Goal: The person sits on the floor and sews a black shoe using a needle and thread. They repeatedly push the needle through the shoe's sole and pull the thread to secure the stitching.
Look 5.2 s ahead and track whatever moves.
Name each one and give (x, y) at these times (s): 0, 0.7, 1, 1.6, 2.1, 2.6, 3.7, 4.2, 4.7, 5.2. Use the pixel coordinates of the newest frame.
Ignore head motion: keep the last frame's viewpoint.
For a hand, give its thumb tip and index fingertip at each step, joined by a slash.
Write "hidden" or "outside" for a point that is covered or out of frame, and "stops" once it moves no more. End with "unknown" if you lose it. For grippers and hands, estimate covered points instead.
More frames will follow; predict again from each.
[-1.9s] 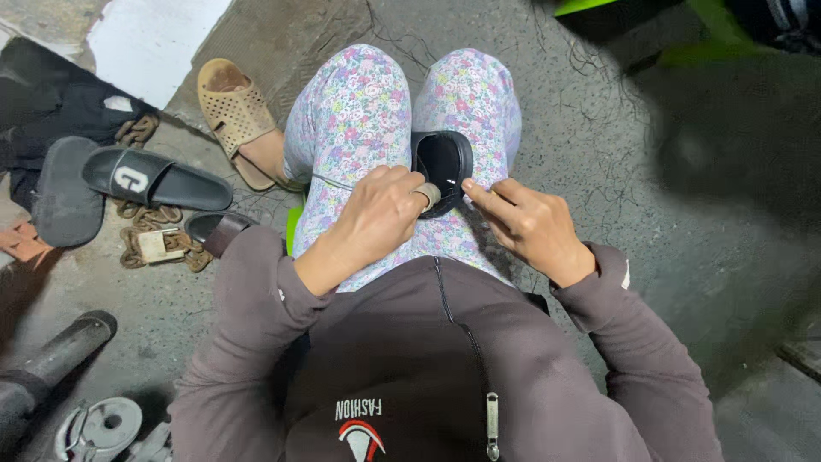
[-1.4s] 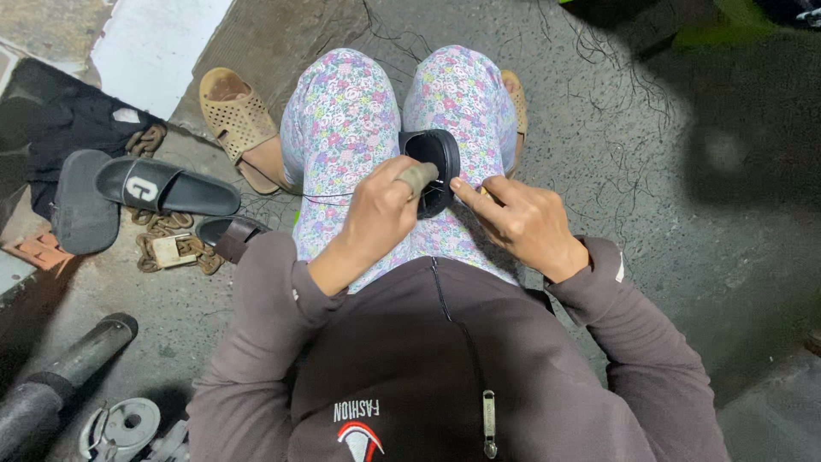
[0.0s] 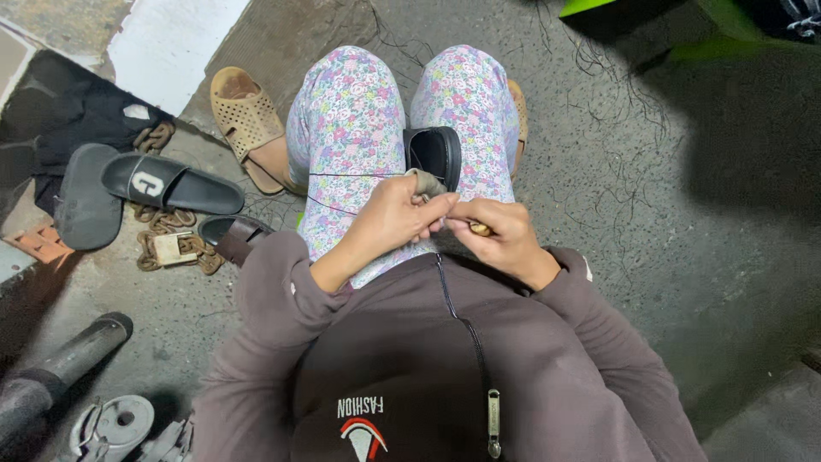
black sandal being stitched: (435, 159) (435, 159) (434, 164) (421, 174) (421, 174) (421, 174) (436, 185) (435, 180) (435, 165) (434, 156)
wooden-handled sewing awl: (475, 227) (524, 190) (800, 208) (498, 181) (497, 170) (509, 189) (479, 195) (482, 184) stops
black sewing thread: (359, 177) (437, 187) (482, 188) (439, 168) (461, 150) (405, 183) (411, 188) (411, 188) (325, 175) (332, 191)
left hand: (452, 198)/(447, 203) (425, 190)/(429, 192) (423, 181)/(430, 169) (422, 136)/(431, 125) (470, 35)/(469, 49) (382, 183)/(390, 191) (458, 162)/(433, 158) (459, 157)/(435, 149) (427, 189)/(409, 192) (444, 191)/(447, 191)
right hand: (450, 220)/(444, 216) (546, 197)/(538, 196) (813, 193)/(811, 188) (461, 193)/(471, 194) (459, 187)/(470, 189) (503, 195)/(485, 161) (509, 214)/(474, 183) (494, 197)/(466, 183) (489, 194)/(464, 183) (487, 192)/(460, 180)

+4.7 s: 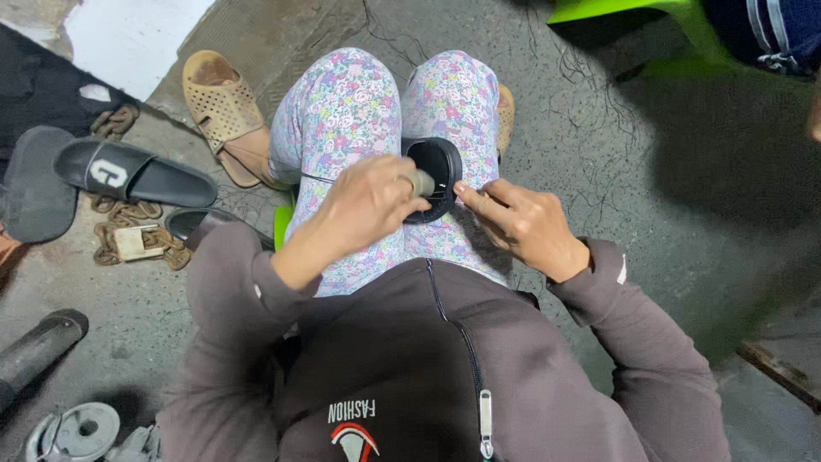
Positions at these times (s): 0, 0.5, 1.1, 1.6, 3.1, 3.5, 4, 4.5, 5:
black sandal being stitched: (434, 175) (437, 168) (439, 179) (434, 177) (447, 184) (448, 188) (440, 198) stops
wooden-handled sewing awl: (472, 194) (474, 195) (486, 209) (504, 224) (664, 215) (497, 210) (511, 194) (517, 201) (481, 209)
black sewing thread: (321, 178) (330, 200) (337, 200) (356, 190) (475, 210) (395, 202) (467, 190) (447, 193) (369, 185)
left hand: (425, 199)/(405, 200) (445, 204)/(448, 204) (447, 202)/(452, 177) (426, 208)/(424, 207) (422, 206)/(437, 203) (441, 212)/(447, 210) (519, 106)/(520, 104) (489, 142)/(493, 153) (280, 94)/(246, 74)
right hand: (486, 207)/(463, 195) (485, 205)/(459, 192) (515, 226)/(479, 199) (474, 234)/(477, 207) (719, 166)/(717, 132) (477, 216)/(475, 206) (472, 208)/(473, 206) (478, 216)/(481, 216) (498, 228)/(475, 205)

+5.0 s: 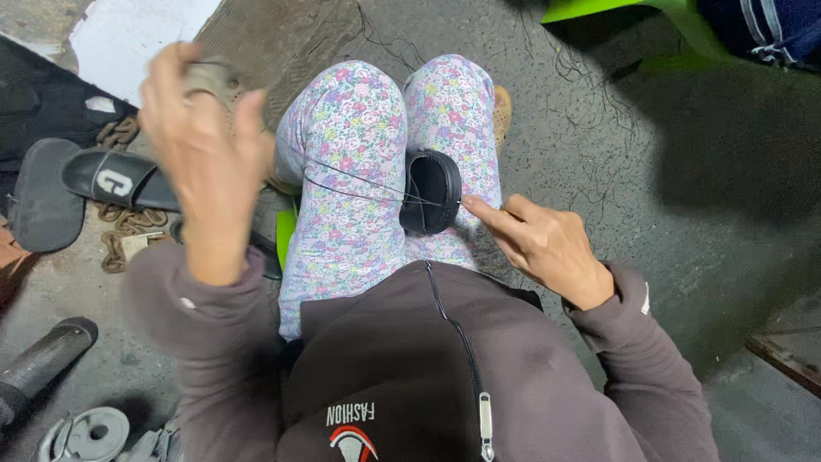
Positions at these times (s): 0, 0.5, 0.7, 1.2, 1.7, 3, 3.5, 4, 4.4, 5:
black sandal being stitched: (431, 193) (432, 205) (435, 205) (434, 204) (429, 219) (441, 177) (440, 175) (433, 180) stops
wooden-handled sewing awl: (472, 207) (469, 206) (475, 203) (478, 204) (461, 233) (471, 206) (506, 229) (476, 242) (460, 226) (711, 208)
black sewing thread: (362, 187) (414, 200) (414, 200) (414, 200) (414, 200) (337, 202) (367, 183) (375, 185) stops
left hand: (270, 102)/(237, 85) (452, 187)/(428, 182) (456, 182)/(431, 182) (452, 172)/(435, 169) (449, 205)/(429, 194) (436, 212)/(439, 188) (434, 204)/(427, 217) (442, 217)/(421, 227) (429, 220)/(429, 221) (421, 205)/(427, 188)
right hand: (490, 225)/(467, 203) (491, 220)/(464, 202) (502, 220)/(472, 198) (487, 219)/(463, 203) (467, 243)/(447, 229) (484, 219)/(462, 204) (484, 243)/(477, 211) (447, 239)/(445, 235) (463, 232)/(455, 221) (744, 199)/(737, 174)

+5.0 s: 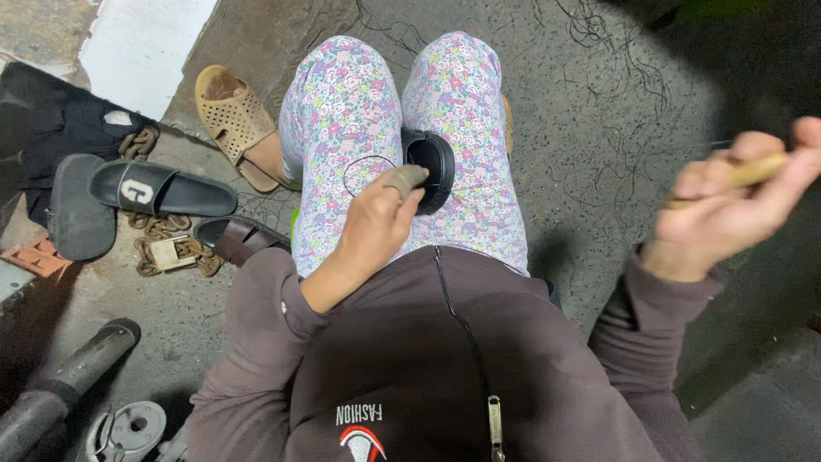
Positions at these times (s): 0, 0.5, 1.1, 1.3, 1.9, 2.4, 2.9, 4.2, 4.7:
wooden-handled sewing awl: (741, 176) (481, 190) (495, 181) (493, 184) (467, 207) (505, 221) (462, 191) (469, 185) (470, 184)
black sewing thread: (372, 169) (477, 148) (475, 157) (473, 162) (363, 173) (336, 179) (368, 180) (335, 179) (335, 179)
left hand: (418, 193)/(425, 175) (422, 193)/(421, 190) (481, 42)/(478, 45) (467, 38)/(465, 47) (283, 85)/(288, 90) (443, 213)/(442, 177) (100, 156)/(97, 102) (463, 201)/(438, 181) (457, 202)/(439, 175)
right hand: (781, 163)/(772, 135) (461, 194)/(471, 196) (458, 194)/(464, 196) (458, 200)/(465, 201) (485, 219)/(460, 197) (510, 228)/(491, 203) (486, 212)/(461, 188) (491, 197)/(463, 181) (476, 198)/(454, 188)

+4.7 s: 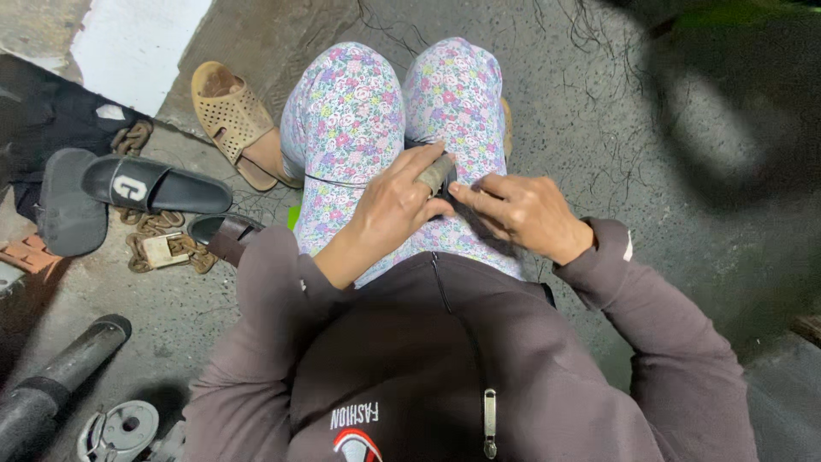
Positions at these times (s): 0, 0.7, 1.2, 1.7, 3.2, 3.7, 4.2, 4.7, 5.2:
black sandal being stitched: (439, 177) (436, 179) (434, 170) (433, 168) (440, 189) (440, 189) (445, 186) (438, 181) (430, 213)
wooden-handled sewing awl: (470, 190) (477, 208) (480, 210) (478, 204) (479, 243) (460, 226) (698, 196) (494, 210) (504, 194)
black sewing thread: (333, 182) (323, 216) (345, 220) (328, 215) (347, 204) (350, 205) (347, 204) (336, 201) (374, 140)
left hand: (456, 207)/(438, 179) (436, 227)/(413, 233) (447, 244)/(450, 244) (429, 217)/(426, 206) (443, 223)/(442, 223) (433, 216)/(435, 215) (427, 217)/(435, 206) (432, 217)/(437, 215) (500, 74)/(497, 74)
right hand: (475, 203)/(453, 194) (483, 221)/(461, 207) (484, 223)/(462, 208) (478, 217)/(458, 202) (463, 239)/(456, 226) (469, 236)/(459, 227) (728, 168)/(719, 143) (472, 216)/(470, 208) (468, 208)/(469, 205)

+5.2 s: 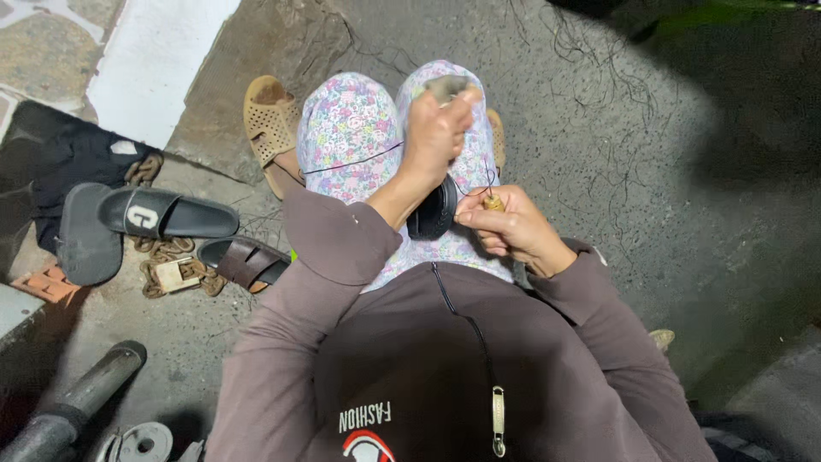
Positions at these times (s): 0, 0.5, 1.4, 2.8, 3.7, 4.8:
black sandal being stitched: (434, 209) (434, 209) (434, 209) (438, 274) (474, 343) (474, 343)
wooden-handled sewing awl: (493, 201) (454, 188) (466, 220) (482, 250) (535, 307) (496, 310)
black sewing thread: (366, 158) hidden hidden (386, 238) (498, 319) (374, 299)
left hand: (478, 90)/(475, 90) (433, 83)/(435, 116) (424, 216)/(418, 216) (327, 266)/(329, 258) (493, 352)/(489, 335) (247, 263)/(250, 251)
right hand: (459, 217)/(460, 214) (419, 211)/(435, 173) (444, 242)/(434, 212) (474, 263)/(464, 237) (500, 323)/(500, 310) (511, 327)/(491, 311)

